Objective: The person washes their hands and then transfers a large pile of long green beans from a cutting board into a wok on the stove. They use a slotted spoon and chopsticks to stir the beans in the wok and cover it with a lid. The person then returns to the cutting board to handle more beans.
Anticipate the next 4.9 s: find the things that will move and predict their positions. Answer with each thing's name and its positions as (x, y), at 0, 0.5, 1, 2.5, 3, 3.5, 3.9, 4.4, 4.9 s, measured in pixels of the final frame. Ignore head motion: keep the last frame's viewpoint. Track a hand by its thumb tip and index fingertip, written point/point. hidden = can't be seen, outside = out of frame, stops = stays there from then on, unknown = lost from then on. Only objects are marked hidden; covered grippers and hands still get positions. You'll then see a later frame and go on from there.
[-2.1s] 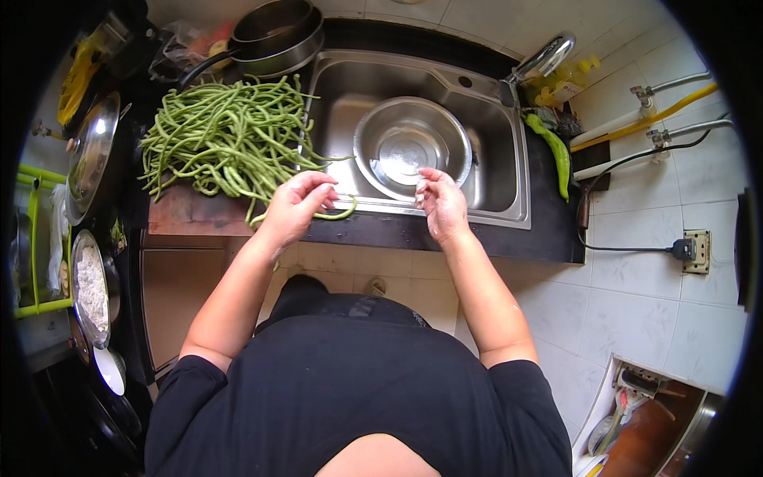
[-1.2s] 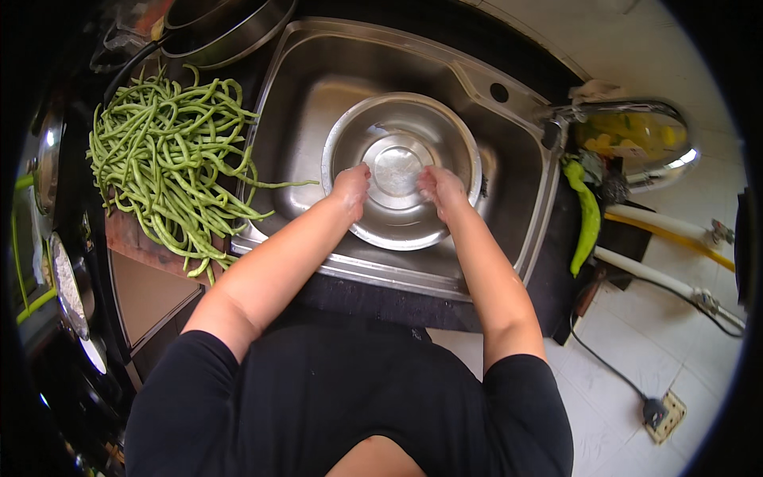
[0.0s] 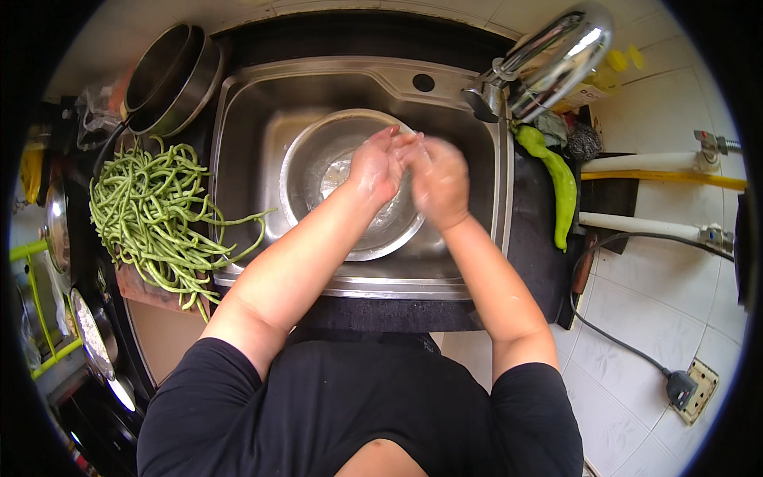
left hand: (388, 130)/(397, 126) (398, 128)/(415, 128) (393, 159)/(423, 167) (400, 176)/(393, 170) (403, 188)/(390, 181) (399, 181)/(388, 168) (394, 181)/(382, 163) (404, 218)/(407, 186) (396, 227)/(406, 191)
right hand: (417, 168)/(406, 149) (426, 148)/(448, 135) (404, 166)/(391, 170) (408, 183)/(386, 178) (410, 178)/(394, 177) (407, 173)/(382, 167) (416, 170)/(395, 163) (402, 175)/(395, 177) (381, 185)/(383, 183)

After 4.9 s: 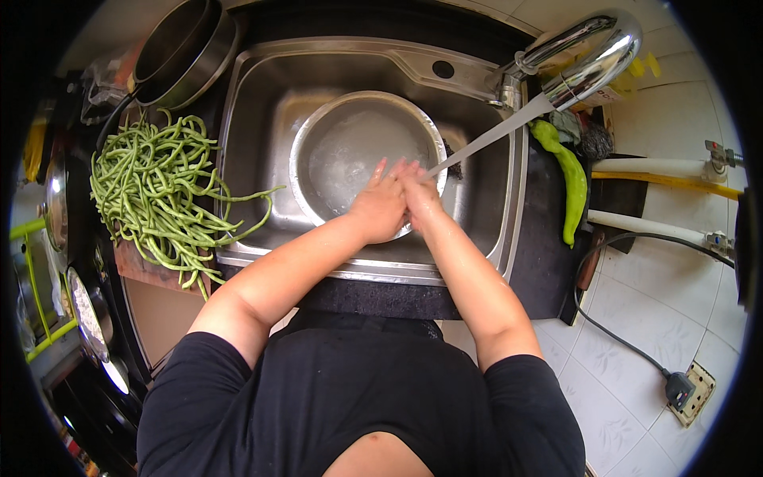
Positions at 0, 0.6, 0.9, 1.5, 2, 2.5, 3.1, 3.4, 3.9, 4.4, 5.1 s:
left hand: (407, 211)/(419, 175) (403, 213)/(420, 177) (417, 188)/(388, 155) (401, 158)/(393, 169) (421, 185)/(408, 175) (365, 147)/(374, 159) (399, 153)/(409, 153) (386, 157)/(394, 156) (319, 167)/(344, 171) (334, 143)/(371, 145) (340, 164)/(345, 164)
right hand: (394, 168)/(395, 167) (401, 160)/(394, 167) (392, 170)/(399, 153) (385, 205)/(379, 178) (382, 208)/(375, 182) (374, 200)/(369, 185) (397, 173)/(395, 166) (375, 191)/(376, 174) (399, 155)/(404, 152) (319, 182)/(314, 168) (367, 159)/(365, 171)

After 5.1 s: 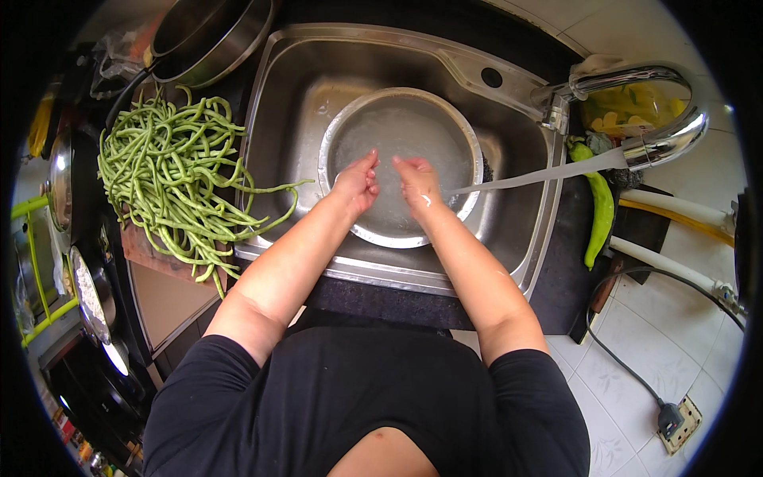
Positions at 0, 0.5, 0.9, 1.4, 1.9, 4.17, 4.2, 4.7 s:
round steel basin: (399, 167) (401, 169) (389, 187) (408, 157) (413, 175) (398, 160) stops
left hand: (370, 160)/(375, 160) (339, 163)/(320, 155) (344, 148)/(326, 145) (482, 253)/(477, 217) (329, 149)/(323, 149) (246, 279)/(244, 260) (239, 282)/(237, 263) (173, 250)/(176, 237)
right hand: (400, 158)/(397, 170) (464, 181)/(482, 163) (434, 206)/(435, 201) (361, 197)/(370, 187) (488, 194)/(488, 193) (369, 215)/(362, 200) (355, 216)/(349, 201) (122, 175)/(100, 167)

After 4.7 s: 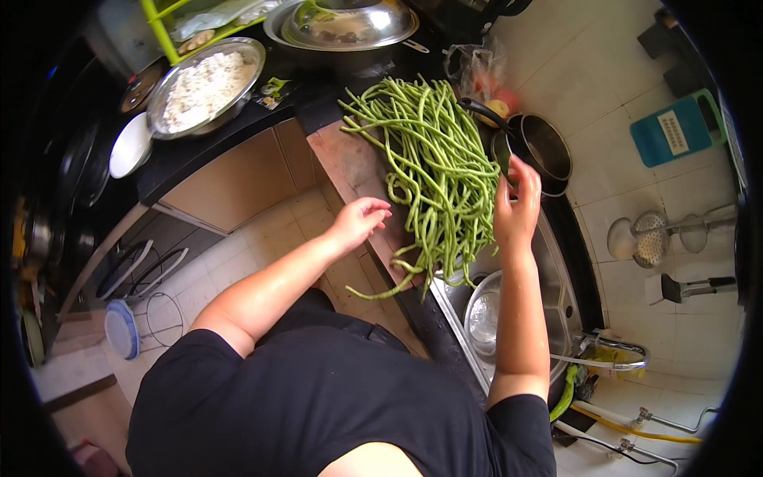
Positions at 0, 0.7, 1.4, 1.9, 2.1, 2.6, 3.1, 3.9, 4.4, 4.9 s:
thick bunch of long green beans: (432, 167) (424, 159) (414, 159) (411, 159) (413, 157) (409, 156) (400, 159) (375, 112) (345, 76) (251, 132)
left hand: (383, 212)/(388, 207) (416, 130)/(431, 145) (399, 131)/(425, 146) (403, 142)/(417, 140) (406, 140)/(420, 138) (390, 136)/(421, 138) (378, 125)/(421, 131) (329, 58)/(380, 60) (266, 20)/(311, 13) (130, 81)/(202, 36)
right hand: (500, 180)/(509, 160) (428, 150)/(461, 142) (428, 152)/(449, 146) (418, 164)/(452, 144) (416, 158)/(446, 144) (434, 154)/(446, 135) (466, 154)/(484, 136) (447, 186)/(445, 194) (433, 209)/(432, 189) (440, 199)/(439, 185)

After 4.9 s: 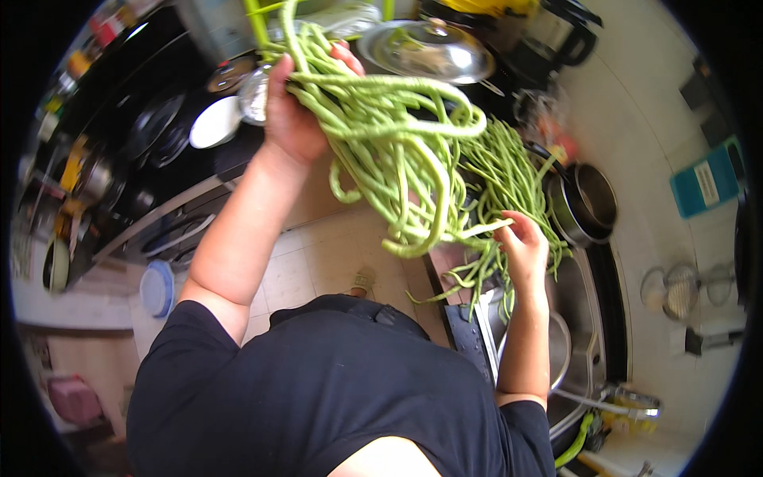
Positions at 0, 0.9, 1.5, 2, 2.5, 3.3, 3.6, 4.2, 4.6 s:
thick bunch of long green beans: (370, 131) (279, 174) (347, 163) (317, 159) (324, 178) (204, 196) (147, 221) (141, 186) (160, 135)
left hand: (273, 58)/(338, 44) (235, 142)/(256, 133) (316, 124)/(336, 124) (282, 131)/(304, 131) (287, 155)/(306, 152) (171, 197)/(204, 168) (117, 231)/(134, 197) (102, 209)/(127, 156) (128, 143)/(150, 114)
right hand: (501, 226)/(501, 215) (536, 231)/(543, 227) (395, 263)/(408, 236) (482, 224)/(488, 215) (551, 72)/(535, 61) (258, 219)/(235, 199) (175, 226)/(184, 236) (180, 119)/(167, 137) (189, 84)/(186, 97)

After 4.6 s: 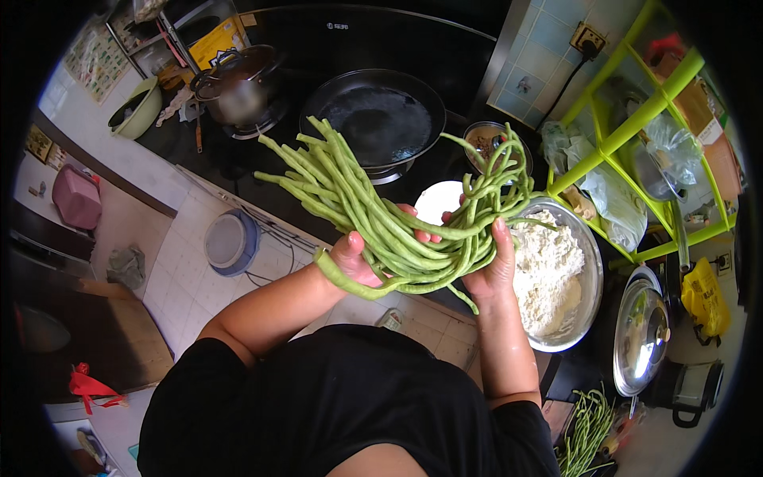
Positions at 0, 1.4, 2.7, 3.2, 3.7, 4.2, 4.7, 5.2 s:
thick bunch of long green beans: (399, 238) (383, 149) (374, 119) (383, 123) stops
thin bunch of long green beans: hidden hidden hidden (571, 451) (571, 451) (574, 451) outside (594, 468)
left hand: (347, 239)/(417, 208) (350, 130)/(336, 105) (348, 149)/(360, 141) (432, 345)/(450, 345) (484, 466)/(491, 459) (534, 458)/(532, 453) (560, 464)/(557, 462) outside/(609, 471)
right hand: (502, 217)/(466, 197) (399, 132)/(425, 117) (435, 121)/(451, 122) (505, 364)/(513, 358) outside (557, 467)/(583, 461) outside outside

